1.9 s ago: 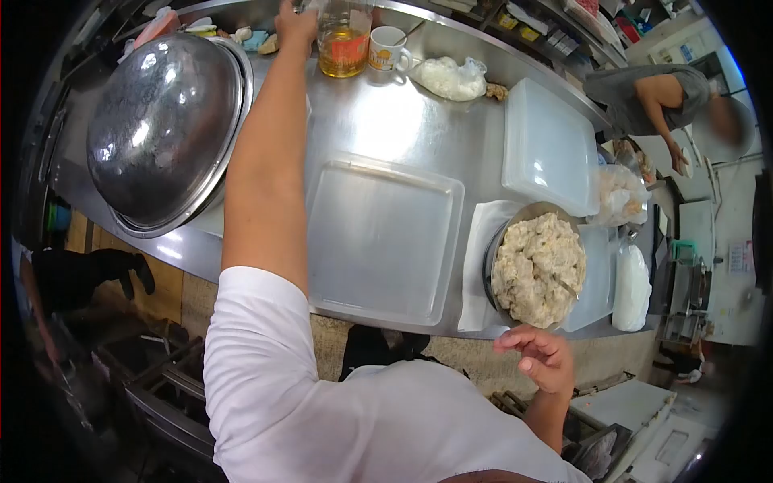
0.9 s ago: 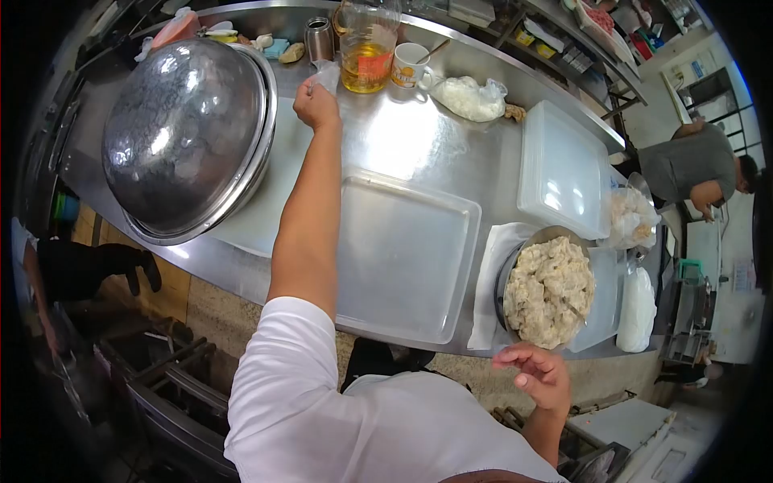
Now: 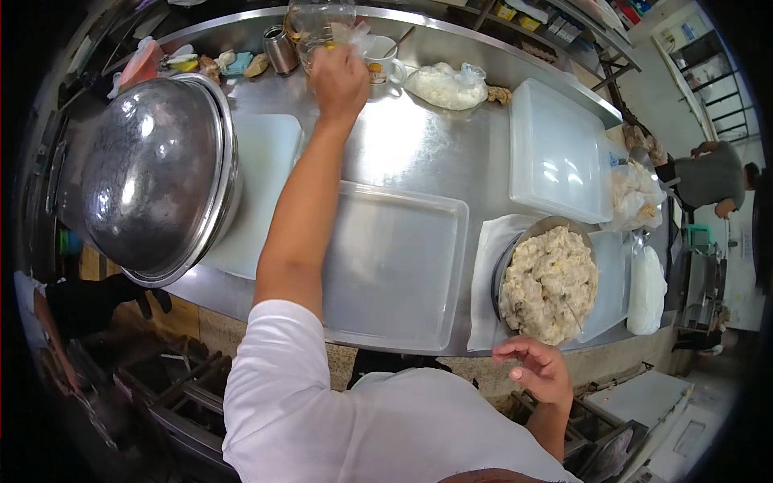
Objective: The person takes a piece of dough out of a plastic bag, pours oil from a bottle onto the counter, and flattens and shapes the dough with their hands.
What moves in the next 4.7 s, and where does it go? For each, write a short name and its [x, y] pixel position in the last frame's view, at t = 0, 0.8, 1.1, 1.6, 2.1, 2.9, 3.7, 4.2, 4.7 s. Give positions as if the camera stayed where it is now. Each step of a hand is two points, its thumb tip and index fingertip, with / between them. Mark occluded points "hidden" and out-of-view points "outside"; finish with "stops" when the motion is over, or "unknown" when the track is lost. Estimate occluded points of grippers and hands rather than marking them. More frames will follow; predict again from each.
plastic bottle of yellow oil: [316, 29] [316, 29] [316, 29] [328, 40] [363, 32] [691, 352] [697, 298] [693, 305] [685, 310]
piece of white dough: hidden hidden hidden hidden hidden [663, 294] [663, 294] [658, 299] [653, 316]
left hand: [350, 52]/[350, 50] [430, 66]/[428, 63] [430, 79]/[421, 70] [276, 1]/[284, 4] outside/[326, 25] [713, 346]/[703, 337] [703, 304]/[701, 291] [700, 304]/[698, 303] [693, 306]/[689, 303]
right hand: [512, 374]/[504, 349] [511, 377]/[503, 353] [506, 379]/[499, 354] [503, 380]/[496, 360] [530, 392]/[524, 376] [623, 428]/[623, 420] [660, 325]/[671, 309] [657, 311]/[663, 294] [652, 327]/[658, 309]

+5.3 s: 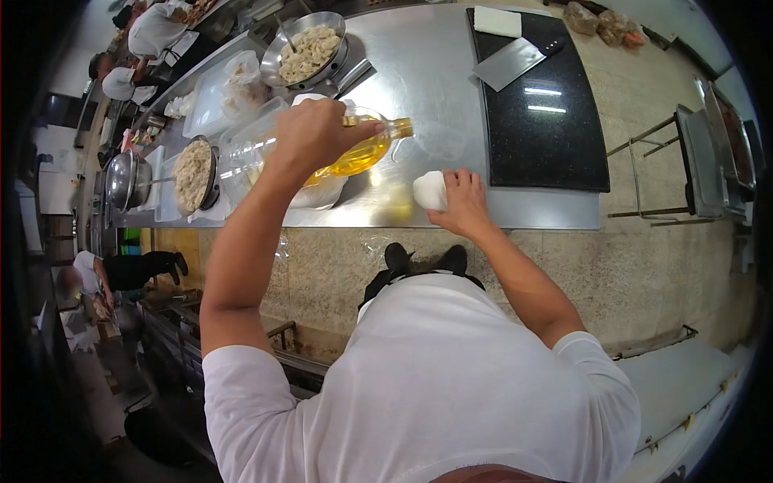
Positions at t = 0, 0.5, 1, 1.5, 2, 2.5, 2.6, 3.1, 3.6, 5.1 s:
plastic bottle of yellow oil: [324, 147] [332, 123] [150, 166] [113, 186] [107, 148] [136, 130] [141, 131] [142, 114] [159, 64] [223, 51]
piece of white dough: [434, 191] [433, 190] [435, 172] [436, 160] [434, 154] [436, 151] [439, 154] [430, 150] stops
left hand: [382, 129]/[332, 133] [376, 90]/[327, 106] [114, 152]/[134, 168] [89, 213]/[103, 210] [87, 164]/[98, 161] [121, 132]/[123, 133] [126, 132]/[128, 134] [119, 126]/[125, 125] [140, 75]/[148, 74] [204, 52]/[212, 58]
right hand: [434, 212]/[446, 174] [433, 210]/[446, 173] [432, 190]/[448, 153] [427, 177]/[449, 144] [419, 165]/[451, 140] [420, 163]/[454, 144] [425, 164]/[456, 144] [414, 163]/[446, 140] [405, 168]/[445, 133] [412, 171]/[437, 137]

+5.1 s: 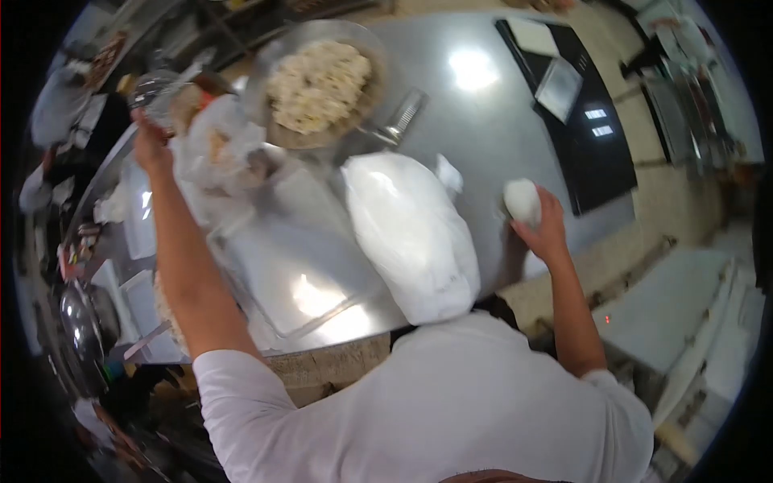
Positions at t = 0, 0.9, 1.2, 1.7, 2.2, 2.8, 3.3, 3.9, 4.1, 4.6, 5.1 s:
piece of white dough: [523, 202] [537, 203] [531, 194] [517, 170] [524, 189] [528, 184] [528, 199] [527, 185] [513, 184] [523, 201] [516, 180]
left hand: [138, 112]/[151, 121] [564, 205]/[537, 183] [539, 172]/[506, 153] [524, 152]/[488, 129] [544, 164]/[515, 152] [532, 164]/[491, 142] [557, 166]/[524, 142] [547, 152]/[527, 129] [507, 151]/[474, 138] [517, 199]/[506, 188] [512, 188]/[496, 188]
right hand: [516, 224]/[539, 186] [521, 212]/[513, 179] [522, 158]/[519, 136] [517, 149]/[513, 136] [523, 187]/[525, 167] [545, 179]/[541, 152] [516, 202]/[516, 171] [558, 184]/[552, 174] [543, 144]/[531, 137] [498, 165]/[500, 161] [480, 144]/[487, 143]

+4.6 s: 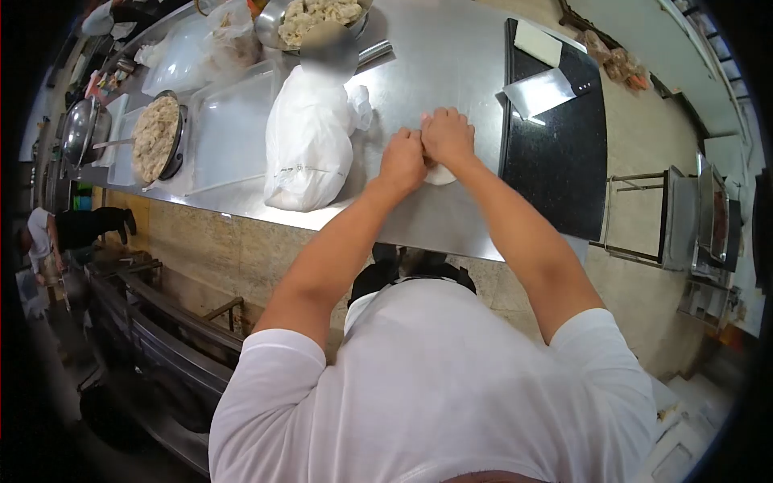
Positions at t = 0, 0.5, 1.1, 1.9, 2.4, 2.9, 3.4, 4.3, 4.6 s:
piece of white dough: [437, 167] [435, 140] [441, 148] [449, 150] [442, 136] [444, 162] [442, 144] [431, 140] [447, 141]
left hand: [429, 160]/[421, 143] [426, 144]/[408, 137] [413, 147]/[405, 146] [476, 120]/[456, 111] [482, 151]/[469, 106] [439, 162]/[423, 126] [443, 156]/[416, 119] [426, 149]/[406, 128] [428, 98]/[414, 114]
right hand: [422, 119]/[432, 123] [413, 94]/[424, 100] [408, 124]/[413, 114] [439, 145]/[456, 128] [486, 140]/[487, 139] [427, 109]/[438, 118] [428, 98]/[437, 111] [427, 107]/[437, 109] [449, 140]/[460, 121]

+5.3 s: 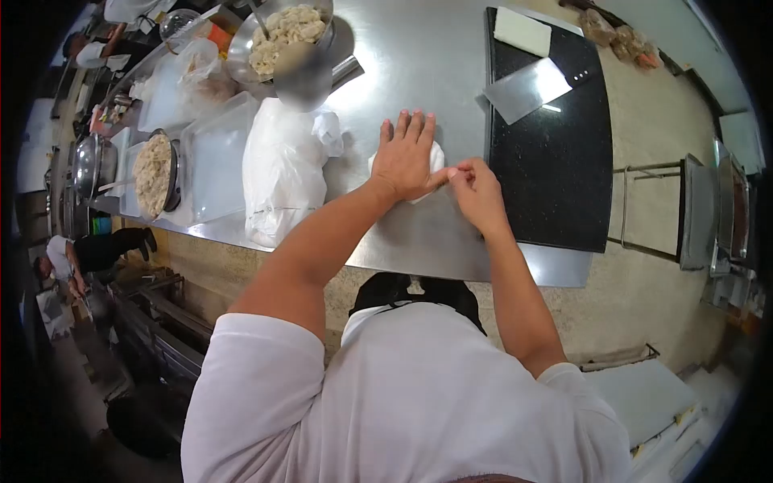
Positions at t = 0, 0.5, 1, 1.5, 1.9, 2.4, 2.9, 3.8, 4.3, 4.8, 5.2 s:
piece of white dough: [413, 170] [406, 177] [408, 163] [429, 159] [419, 159] [417, 151] [405, 161] [399, 163] [403, 161] [400, 171] [407, 161]
left hand: [447, 161]/[426, 111] [404, 181]/[376, 151] [383, 151]/[376, 160] [436, 138]/[421, 138] [465, 152]/[443, 102] [426, 185]/[391, 154] [415, 195]/[404, 179] [406, 198]/[402, 180] [401, 198]/[398, 180] [395, 214]/[390, 187] [386, 202]/[376, 180]
right hand: [454, 171]/[459, 169] [381, 127]/[391, 116] [388, 105]/[399, 100] [448, 125]/[442, 129] [465, 113]/[460, 115] [399, 93]/[404, 109] [391, 122]/[396, 113] [384, 132]/[393, 122] [389, 119]/[403, 122] [382, 137]/[392, 126] [382, 114]/[392, 109]

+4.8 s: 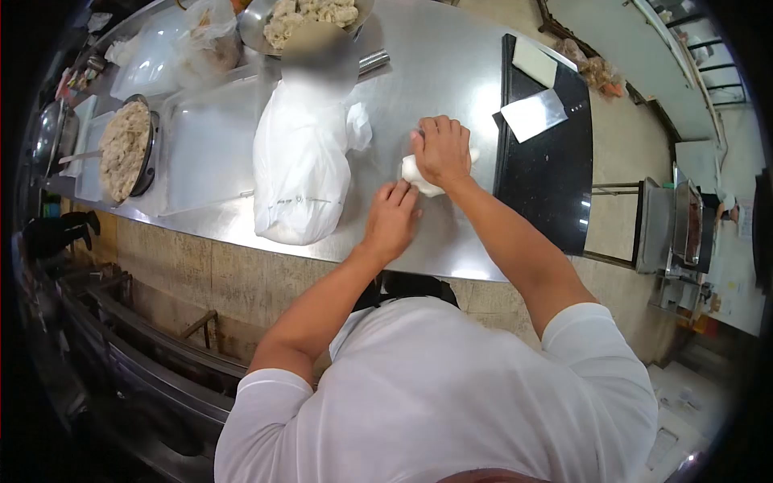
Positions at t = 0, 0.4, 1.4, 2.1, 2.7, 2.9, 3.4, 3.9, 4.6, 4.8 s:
piece of white dough: [426, 173] [428, 164] [451, 200] [446, 184] [438, 173] [439, 183] [431, 185] [440, 179] [446, 182] [448, 193]
left hand: [416, 214]/[416, 188] [418, 202]/[409, 179] [443, 208]/[433, 193] [433, 207]/[435, 181] [435, 214]/[430, 186] [431, 219]/[423, 191] [429, 215]/[420, 185] [465, 129]/[448, 105] [473, 215]/[464, 156] [459, 188]/[436, 136]
right hand: [413, 137]/[421, 128] [411, 115]/[419, 112] [452, 154]/[464, 158] [427, 111]/[437, 99] [433, 104]/[438, 106] [427, 122]/[432, 144] [406, 133]/[416, 133] [431, 215]/[453, 202] [483, 176]/[487, 175] [449, 128]/[451, 130]

